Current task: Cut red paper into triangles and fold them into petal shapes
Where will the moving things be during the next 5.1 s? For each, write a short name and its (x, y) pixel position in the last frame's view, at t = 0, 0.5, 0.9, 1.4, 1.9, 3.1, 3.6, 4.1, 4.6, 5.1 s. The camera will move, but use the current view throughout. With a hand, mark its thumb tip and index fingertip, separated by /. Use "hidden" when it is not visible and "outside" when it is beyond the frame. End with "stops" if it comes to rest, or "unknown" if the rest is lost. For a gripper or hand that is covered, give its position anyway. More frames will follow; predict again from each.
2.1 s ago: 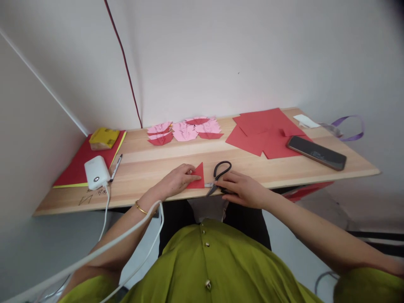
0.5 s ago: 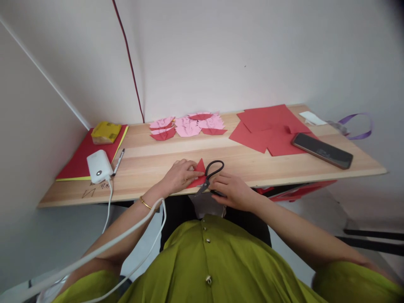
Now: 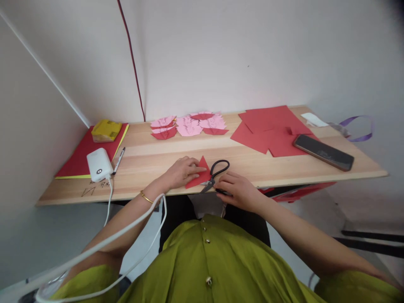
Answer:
folded red paper triangle: (201, 173) (202, 173) (200, 173) (199, 173) (196, 167) (194, 167) (196, 155) (198, 145) (197, 145) (199, 140)
black-handled scissors: (215, 178) (214, 179) (209, 181) (207, 189) (234, 159) (242, 160) (242, 159) (256, 131) stops
left hand: (199, 175)/(206, 171) (196, 178)/(201, 174) (195, 178)/(202, 174) (192, 172)/(201, 171) (189, 169)/(186, 169) (199, 161)/(195, 153) (201, 146)/(198, 142) (199, 136)/(193, 135) (188, 130)/(186, 135) (186, 127)/(185, 131)
right hand: (219, 194)/(215, 191) (218, 196)/(214, 193) (211, 198)/(206, 194) (214, 205)/(209, 201) (230, 163)/(228, 158) (254, 128)/(256, 120) (243, 161)/(236, 150) (211, 138)/(212, 138) (202, 141)/(204, 145) (206, 133)/(204, 140)

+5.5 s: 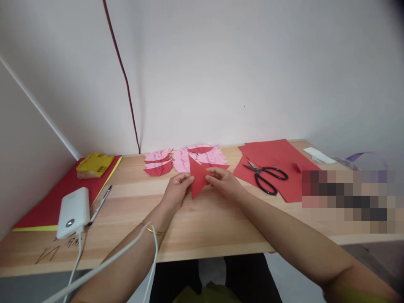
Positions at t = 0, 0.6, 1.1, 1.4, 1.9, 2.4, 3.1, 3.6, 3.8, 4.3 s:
folded red paper triangle: (199, 176) (197, 184) (197, 180) (200, 177) (201, 178) (202, 178) (202, 181) stops
left hand: (196, 178)/(196, 180) (195, 176)/(202, 179) (201, 185)/(202, 180) (197, 179)/(193, 174) (196, 178)/(194, 176) (197, 179)/(194, 176) (199, 181)/(195, 173) (199, 182)/(198, 182) (198, 181)/(198, 182) (195, 179)/(194, 182)
right hand: (207, 177)/(203, 173) (208, 178)/(203, 182) (204, 182)/(202, 181) (206, 178)/(204, 177) (206, 178)/(205, 179) (206, 179)/(208, 179) (205, 181)/(202, 179) (205, 180)/(205, 181) (205, 180)/(204, 179) (208, 175)/(208, 180)

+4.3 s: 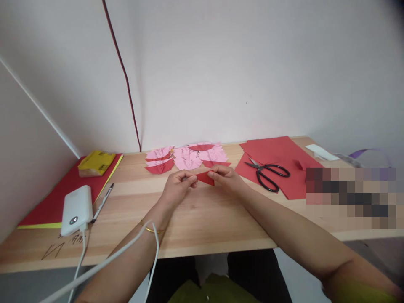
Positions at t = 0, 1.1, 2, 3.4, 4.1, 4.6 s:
folded red paper triangle: (206, 178) (206, 178) (207, 184) (208, 185) (209, 188) (208, 189)
left hand: (197, 177)/(196, 180) (200, 180)/(198, 182) (200, 182)/(197, 185) (203, 183)/(200, 184) (206, 186)/(203, 189) (206, 186)/(202, 190)
right hand: (209, 173)/(209, 177) (210, 173)/(209, 178) (209, 176)/(211, 180) (215, 165)/(218, 173) (207, 177)/(209, 183) (211, 170)/(212, 185)

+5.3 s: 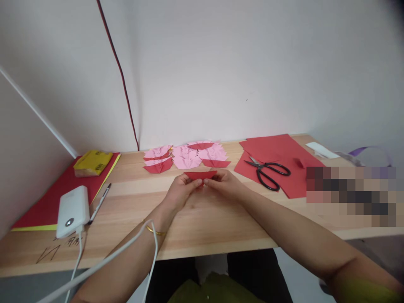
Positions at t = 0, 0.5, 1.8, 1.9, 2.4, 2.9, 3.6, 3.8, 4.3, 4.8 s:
left hand: (202, 181)/(202, 177) (194, 173)/(188, 175) (202, 180)/(201, 174) (204, 182)/(203, 176) (200, 177)/(197, 178) (188, 168)/(191, 174) (202, 181)/(202, 175) (200, 180)/(197, 181) (202, 181)/(201, 178) (204, 183)/(204, 176)
right hand: (205, 181)/(201, 181) (207, 178)/(204, 178) (207, 177)/(204, 175) (205, 181)/(200, 179) (204, 184)/(198, 181) (206, 177)/(207, 187) (209, 172)/(210, 175) (211, 170)/(210, 178) (205, 180)/(200, 176) (205, 180)/(199, 175)

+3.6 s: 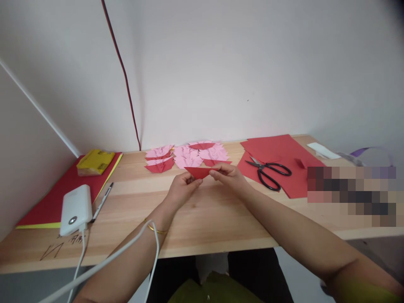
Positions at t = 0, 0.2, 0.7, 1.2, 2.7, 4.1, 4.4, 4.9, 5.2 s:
right hand: (211, 172)/(211, 174) (213, 169)/(211, 177) (207, 179)/(202, 175) (207, 179)/(200, 174) (207, 180)/(200, 179) (209, 174)/(213, 178) (208, 176)/(212, 180) (208, 179)/(204, 178) (207, 179)/(206, 181)

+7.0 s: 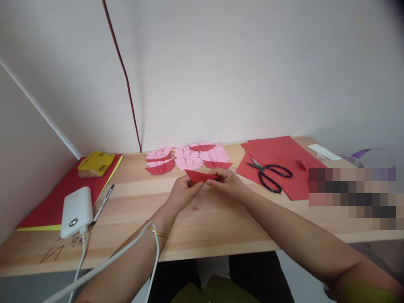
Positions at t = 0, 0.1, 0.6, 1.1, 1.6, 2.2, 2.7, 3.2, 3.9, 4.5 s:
folded red paper triangle: (200, 177) (196, 175) (199, 176) (205, 193) (208, 184) (207, 180) (206, 182) (208, 182) (208, 185) (201, 178)
left hand: (205, 183)/(206, 177) (204, 182)/(204, 175) (202, 182)/(203, 175) (203, 186)/(201, 193) (202, 182)/(201, 186) (202, 181)/(199, 182) (203, 182)/(200, 183) (204, 184)/(202, 186) (204, 192)/(203, 195) (203, 182)/(203, 177)
right hand: (208, 182)/(207, 181) (209, 178)/(209, 178) (212, 176)/(211, 176) (211, 180)/(207, 177) (208, 179)/(208, 181) (212, 174)/(212, 177) (211, 174)/(212, 177) (211, 175)/(211, 178) (207, 185)/(207, 187) (206, 186)/(206, 182)

